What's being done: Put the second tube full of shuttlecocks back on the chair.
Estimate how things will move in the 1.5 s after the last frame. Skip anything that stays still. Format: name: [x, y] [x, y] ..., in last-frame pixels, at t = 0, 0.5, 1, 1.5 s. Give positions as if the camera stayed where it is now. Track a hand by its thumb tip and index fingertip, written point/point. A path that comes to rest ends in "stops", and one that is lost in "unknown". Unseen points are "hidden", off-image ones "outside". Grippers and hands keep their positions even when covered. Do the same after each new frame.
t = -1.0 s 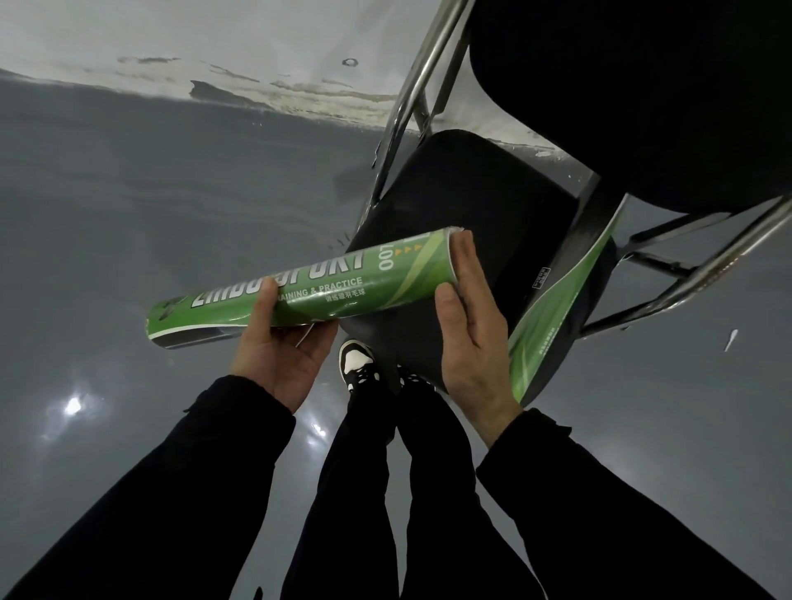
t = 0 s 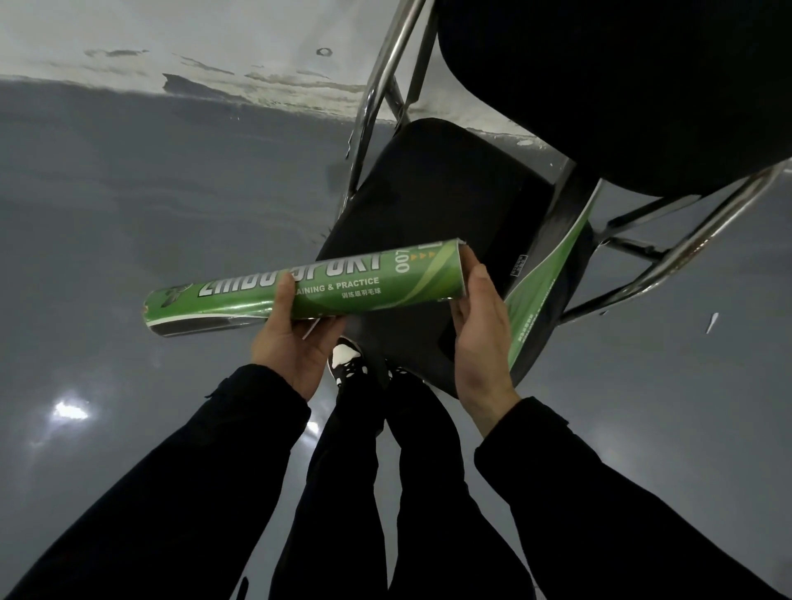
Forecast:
green and black shuttlecock tube: [306, 288] [337, 294] [424, 301] [470, 265]
left hand: [294, 277]/[311, 285] [327, 276]/[335, 290] [449, 312]/[421, 297] [439, 319]/[419, 292]
right hand: [475, 273]/[448, 256] [493, 277]/[485, 263] [433, 363]/[458, 313] [430, 300]/[468, 284]

